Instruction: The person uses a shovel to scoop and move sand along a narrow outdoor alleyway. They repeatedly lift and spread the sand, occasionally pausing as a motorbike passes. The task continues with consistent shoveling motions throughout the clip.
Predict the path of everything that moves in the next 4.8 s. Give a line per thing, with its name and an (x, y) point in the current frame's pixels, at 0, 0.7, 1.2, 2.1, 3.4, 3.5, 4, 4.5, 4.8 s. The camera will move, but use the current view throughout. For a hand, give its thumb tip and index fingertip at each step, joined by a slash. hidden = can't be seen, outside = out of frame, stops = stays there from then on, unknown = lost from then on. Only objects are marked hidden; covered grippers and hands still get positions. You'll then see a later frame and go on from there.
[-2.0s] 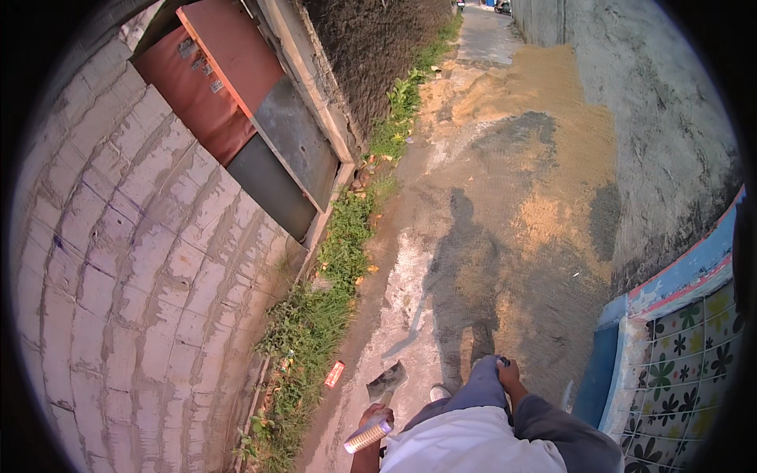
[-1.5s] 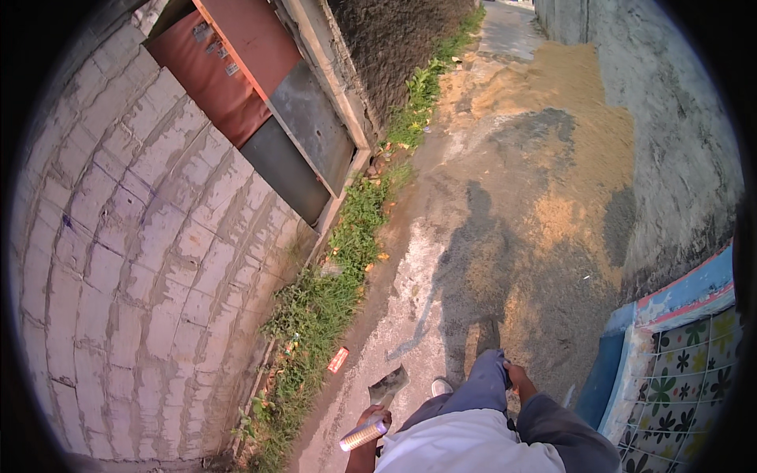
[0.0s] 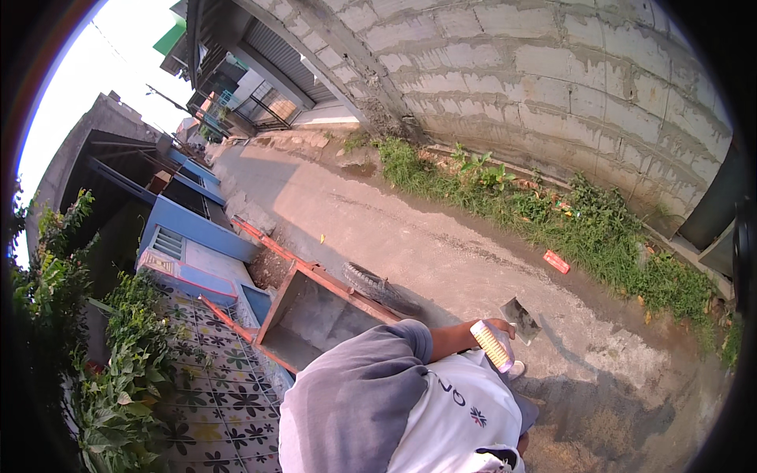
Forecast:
shovel with purple handle: (506, 330) (485, 331) (513, 329) (626, 383) (676, 322) (674, 323) (692, 351) (702, 361) (702, 362)
left hand: (503, 342)/(509, 339) (486, 347)/(491, 337) (507, 334)/(505, 337) (622, 382)/(615, 382) (681, 266)/(679, 277) (677, 273)/(675, 282) (692, 319)/(690, 328) (702, 336)/(701, 344) (701, 337)/(698, 345)
right hand: (528, 429)/(523, 422) (533, 424)/(527, 419) (527, 436)/(534, 434) (586, 425)/(581, 426) (663, 330)/(659, 333) (662, 330)/(658, 334) (684, 355)/(681, 358) (697, 366)/(694, 368) (699, 365)/(696, 367)

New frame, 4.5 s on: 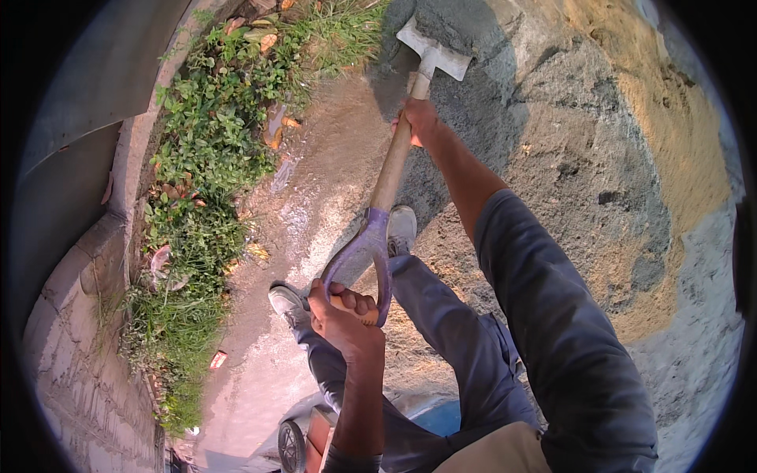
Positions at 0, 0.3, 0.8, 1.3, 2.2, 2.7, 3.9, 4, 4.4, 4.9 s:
shovel with purple handle: (401, 144) (401, 131) (489, 217) (540, 344) (431, 173) (461, 212) (363, 265) (417, 225) (467, 190) (547, 395)
left hand: (314, 284)/(337, 293) (315, 244)/(336, 259) (327, 334)/(331, 347) (395, 383)/(392, 393) (319, 264)/(330, 282) (320, 311)/(322, 336) (226, 397)/(242, 413) (279, 337)/(290, 358) (376, 230)/(366, 265) (483, 450)/(469, 458)
right hand: (403, 100)/(403, 108) (403, 87)/(405, 91) (502, 171)/(501, 177) (559, 306)/(556, 309) (436, 136)/(434, 141) (466, 166)/(466, 172) (357, 227)/(358, 232) (404, 192)/(404, 196) (461, 155)/(457, 158) (557, 345)/(554, 350)

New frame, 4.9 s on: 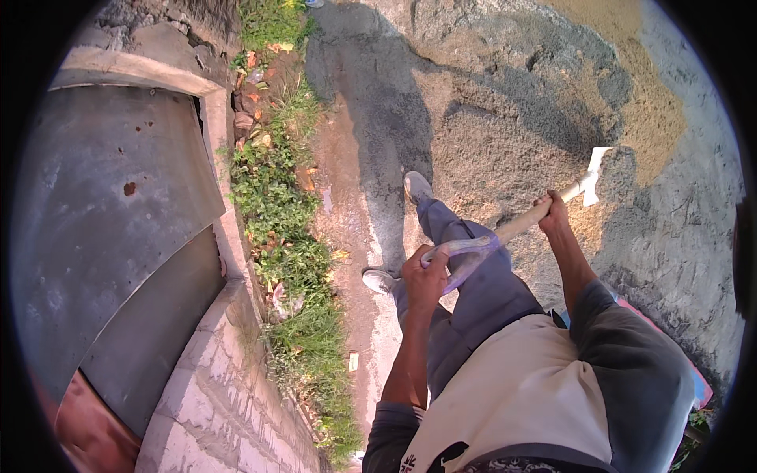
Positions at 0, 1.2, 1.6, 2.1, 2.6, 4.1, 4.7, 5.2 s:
shovel with purple handle: (530, 216) (386, 154) (465, 177) (540, 224) (389, 215) (423, 244) (384, 192) (410, 145)
left hand: (442, 247)/(443, 260) (303, 150)/(306, 167) (356, 182)/(360, 197) (469, 238)/(464, 259) (311, 254)/(319, 272) (318, 284)/(324, 300) (298, 244)/(309, 255) (326, 136)/(327, 153)
right hand: (546, 187)/(546, 192) (395, 146)/(393, 148) (470, 162)/(469, 166) (536, 201)/(532, 204) (380, 204)/(378, 207) (429, 225)/(427, 229) (379, 182)/(379, 186) (418, 135)/(416, 138)

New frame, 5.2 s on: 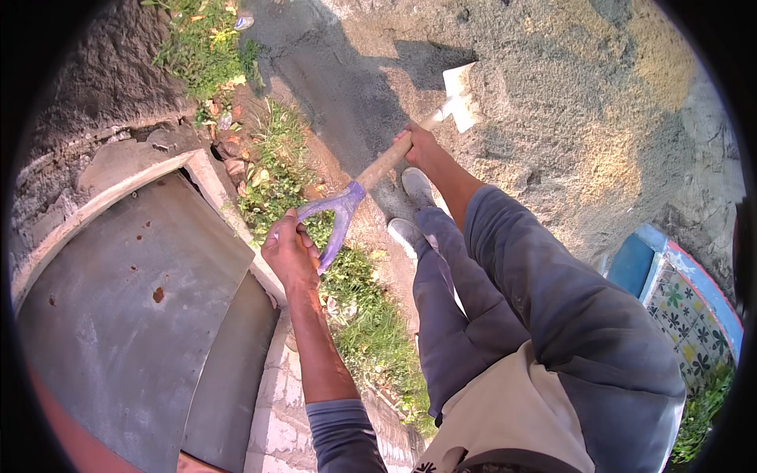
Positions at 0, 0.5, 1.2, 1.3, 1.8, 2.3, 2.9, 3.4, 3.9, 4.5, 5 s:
shovel with purple handle: (394, 155) (620, 225) (555, 260) (546, 244) (431, 215) (337, 206) (402, 41) (496, 91) outside (361, 1) (568, 28)
left hand: (290, 211)/(300, 226) (550, 270)/(542, 279) (607, 316)/(574, 322) (606, 330)/(568, 326) (355, 180)/(370, 195) (289, 173)/(285, 185) (349, 29)/(349, 35) (496, 99)/(490, 101) outside outside (604, 41)/(594, 27)
right hand: (406, 125)/(405, 127) (620, 186)/(615, 187) (519, 222)/(518, 223) (507, 197)/(503, 196) (391, 187)/(393, 199) (536, 139)/(488, 184) (628, 167)/(606, 174) (612, 289)/(590, 282) (502, 5)/outside (464, 180)/(442, 180) (465, 190)/(457, 184)

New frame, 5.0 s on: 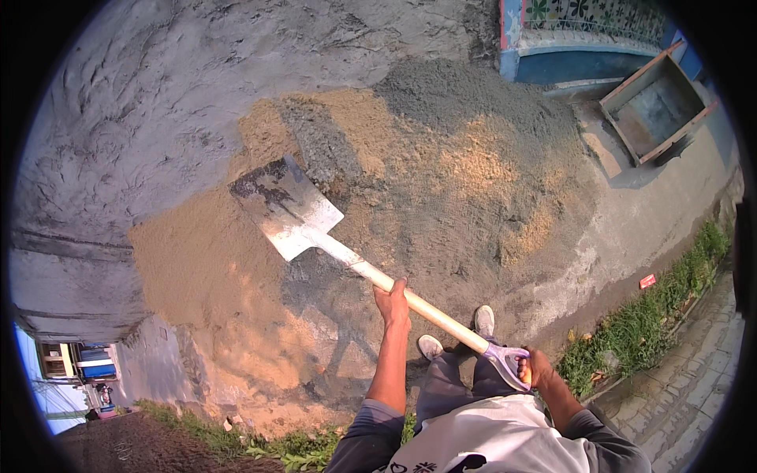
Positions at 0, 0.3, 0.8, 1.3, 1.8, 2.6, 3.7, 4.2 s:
shovel with purple handle: (402, 294) (414, 344) (451, 351) (387, 336) (342, 341) (437, 344) (364, 344) (295, 312)
left hand: (403, 281)/(391, 281) (403, 326)/(405, 332) (450, 334)/(451, 340) (377, 324)/(379, 327) (334, 330)/(335, 331) (433, 331)/(435, 336) (356, 331)/(355, 333) (281, 298)/(282, 302)
right hand: (524, 347)/(520, 358) (551, 335)/(545, 352) (569, 354)/(565, 370) (468, 330)/(471, 344) (453, 348)/(445, 360) (555, 330)/(554, 345) (474, 350)/(468, 359) (404, 313)/(400, 331)

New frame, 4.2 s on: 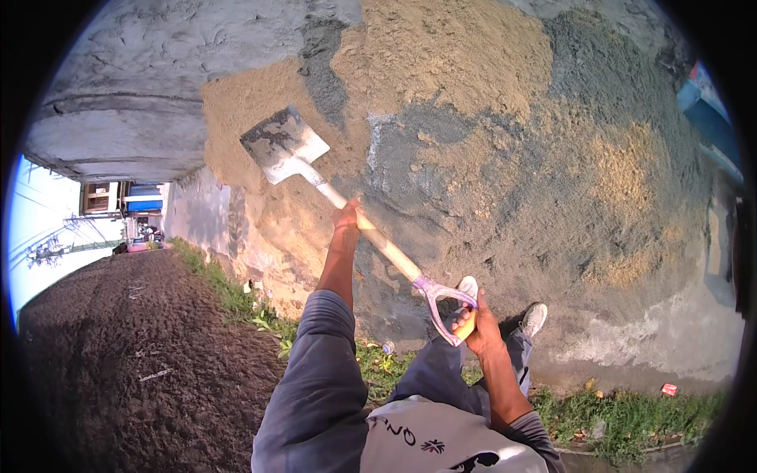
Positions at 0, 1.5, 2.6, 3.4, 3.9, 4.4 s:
shovel with purple handle: (364, 226) (401, 272) (334, 215) (525, 331) (460, 315) (315, 219)
left hand: (356, 200)/(355, 203) (396, 253)/(394, 256) (323, 187)/(324, 192) (536, 322)/(534, 328) (462, 298)/(460, 302) (312, 198)/(307, 202)
right hand: (483, 289)/(469, 307) (514, 321)/(500, 338) (432, 270)/(420, 283) (624, 401)/(615, 416) (544, 358)/(539, 372) (411, 284)/(400, 297)

